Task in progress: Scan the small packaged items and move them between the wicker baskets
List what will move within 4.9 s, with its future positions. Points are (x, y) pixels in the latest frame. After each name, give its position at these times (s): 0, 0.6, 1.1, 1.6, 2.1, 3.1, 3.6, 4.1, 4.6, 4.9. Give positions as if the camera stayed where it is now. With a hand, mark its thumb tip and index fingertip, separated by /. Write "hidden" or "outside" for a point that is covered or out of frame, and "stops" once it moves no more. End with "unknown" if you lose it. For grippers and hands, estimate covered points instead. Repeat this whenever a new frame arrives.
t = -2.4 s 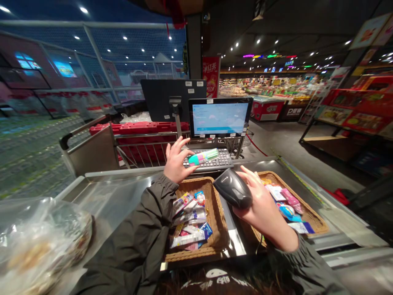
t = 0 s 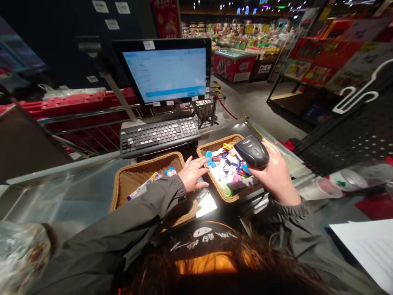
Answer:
black barcode scanner: (252, 152) (274, 151) (262, 143) (206, 143) (185, 151) (182, 148) (192, 152) (230, 140) (271, 139) (276, 139)
long white and blue candy stick: hidden hidden (219, 120) (157, 113) (142, 122) (156, 156) (174, 199) hidden hidden hidden
left hand: (207, 184)/(210, 173) (238, 183)/(237, 182) (205, 131)/(204, 136) (147, 127)/(149, 134) (130, 136)/(135, 142) (143, 165)/(145, 169) (161, 201)/(162, 202) (195, 183)/(197, 179) (248, 176)/(246, 160) (255, 170)/(252, 173)
right hand: (247, 164)/(253, 144) (268, 164)/(274, 145) (254, 155)/(261, 134) (210, 158)/(204, 138) (192, 165)/(180, 146) (187, 161)/(180, 147) (197, 165)/(191, 153) (228, 154)/(230, 137) (264, 149)/(274, 133) (269, 148)/(278, 135)

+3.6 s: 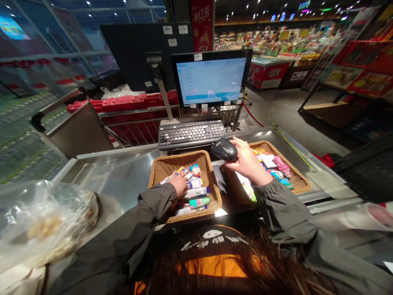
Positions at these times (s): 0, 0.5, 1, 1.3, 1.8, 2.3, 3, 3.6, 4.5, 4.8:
black barcode scanner: (224, 150) (262, 143) (308, 147) (315, 148) (310, 147) (309, 147) (307, 146) (305, 145) (246, 132) (225, 142)
white egg-shaped candy: hidden hidden hidden hidden hidden hidden hidden hidden (212, 120) (194, 125)
left hand: (186, 192)/(186, 193) (221, 180)/(222, 177) (276, 183)/(275, 167) (284, 179)/(280, 181) (274, 174)/(279, 164) (277, 173)/(274, 169) (271, 174)/(275, 167) (276, 177)/(275, 169) (208, 128)/(210, 117) (190, 132)/(191, 120)
right hand: (228, 162)/(222, 150) (259, 156)/(263, 140) (299, 157)/(313, 142) (306, 157)/(317, 144) (302, 156)/(312, 143) (301, 156)/(310, 143) (300, 156)/(310, 142) (298, 155)/(308, 139) (247, 146)/(242, 129) (231, 154)/(221, 139)

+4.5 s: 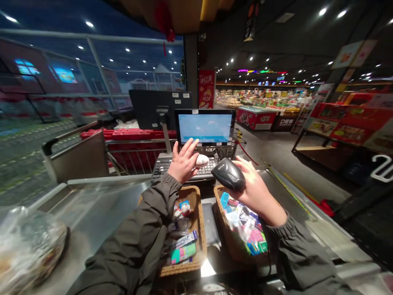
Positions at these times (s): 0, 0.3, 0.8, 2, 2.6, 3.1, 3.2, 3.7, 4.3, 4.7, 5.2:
black barcode scanner: (228, 175) (210, 182) (207, 187) (210, 199) (241, 195) (270, 200) (273, 200) (275, 197) (264, 184) (236, 167) (211, 175)
white egg-shaped candy: (201, 160) (186, 163) (182, 165) (186, 219) hidden hidden hidden hidden hidden (191, 215) (191, 215)
lime green candy tin: (243, 247) (243, 247) (243, 247) (243, 247) (243, 247) (243, 247) (243, 247) (244, 244) (227, 179) (201, 159) (184, 158)
left hand: (198, 167)/(200, 157) (181, 169)/(183, 159) (175, 173)/(179, 161) (183, 227)/(183, 216) (200, 218)/(201, 207) (238, 229)/(240, 227) (238, 234)/(241, 229) (233, 237)/(239, 232) (218, 181)/(217, 180) (192, 163)/(192, 162) (177, 162)/(176, 161)
right hand: (230, 188)/(225, 172) (215, 195)/(206, 179) (214, 202)/(204, 186) (214, 213)/(207, 199) (242, 208)/(239, 191) (266, 211)/(271, 192) (268, 211)/(273, 192) (272, 210)/(276, 190) (261, 197)/(264, 180) (236, 181)/(234, 165) (215, 189)/(207, 172)

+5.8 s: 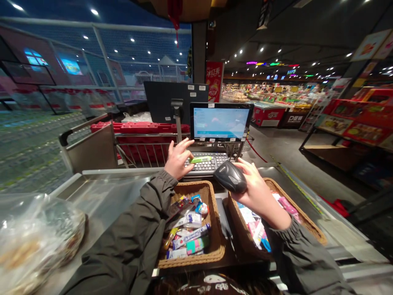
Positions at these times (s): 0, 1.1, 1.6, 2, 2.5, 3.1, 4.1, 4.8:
black barcode scanner: (230, 176) (233, 197) (295, 196) (310, 200) (304, 195) (278, 180) (229, 189) (225, 193)
lime green candy tin: (201, 160) (194, 227) stops
short white and blue candy packet: hidden hidden hidden hidden (263, 204) (242, 154) (209, 156) (199, 172)
left hand: (192, 163)/(192, 162) (191, 223)/(193, 217) (240, 214)/(240, 207) (266, 226)/(264, 224) (264, 217)/(261, 213) (231, 161)/(232, 163) (199, 162)/(202, 163) (190, 181)/(193, 180)
right hand: (234, 190)/(227, 174) (239, 211)/(232, 195) (290, 208)/(297, 189) (301, 208)/(309, 192) (299, 205)/(305, 188) (275, 192)/(275, 176) (234, 205)/(226, 186) (229, 208)/(222, 192)

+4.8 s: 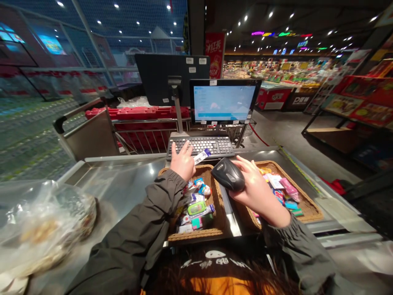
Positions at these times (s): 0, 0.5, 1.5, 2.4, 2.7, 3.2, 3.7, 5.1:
black barcode scanner: (228, 175) (224, 178) (302, 178) (306, 175) (304, 170) (268, 147) (234, 150) (220, 170)
short white and blue candy packet: (201, 156) (192, 189) hidden hidden hidden hidden hidden hidden
pink candy pouch: hidden hidden (269, 204) (265, 199) (266, 169) (226, 144) (207, 144) (188, 180)
left hand: (193, 164)/(195, 164) (189, 191)/(185, 190) (247, 198)/(245, 193) (258, 190)/(261, 192) (249, 164)/(249, 168) (210, 142)/(210, 147) (193, 141)/(195, 145) (179, 175)/(180, 180)
right hand: (233, 188)/(226, 174) (228, 191)/(221, 178) (294, 189)/(304, 170) (301, 185)/(307, 169) (297, 181)/(307, 161) (266, 161)/(265, 145) (238, 163)/(232, 150) (223, 182)/(218, 172)

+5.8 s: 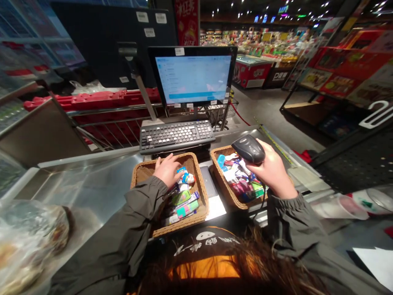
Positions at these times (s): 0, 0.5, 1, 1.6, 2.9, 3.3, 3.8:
black barcode scanner: (249, 149) (272, 152) (273, 150) (261, 146) (210, 155) (206, 158) (207, 161)
white and orange chocolate box: hidden hidden hidden (217, 137) (164, 128) (164, 141) (174, 165)
left hand: (183, 173)/(182, 169) (232, 186)/(227, 171) (228, 184)/(229, 172) (216, 150)/(213, 128) (165, 143)/(153, 118) (165, 154)/(155, 131) (175, 176)/(169, 158)
right hand: (245, 162)/(249, 142) (268, 164)/(274, 145) (270, 161)/(275, 143) (257, 158)/(262, 139) (213, 170)/(206, 151) (209, 173)/(203, 157) (210, 175)/(205, 160)

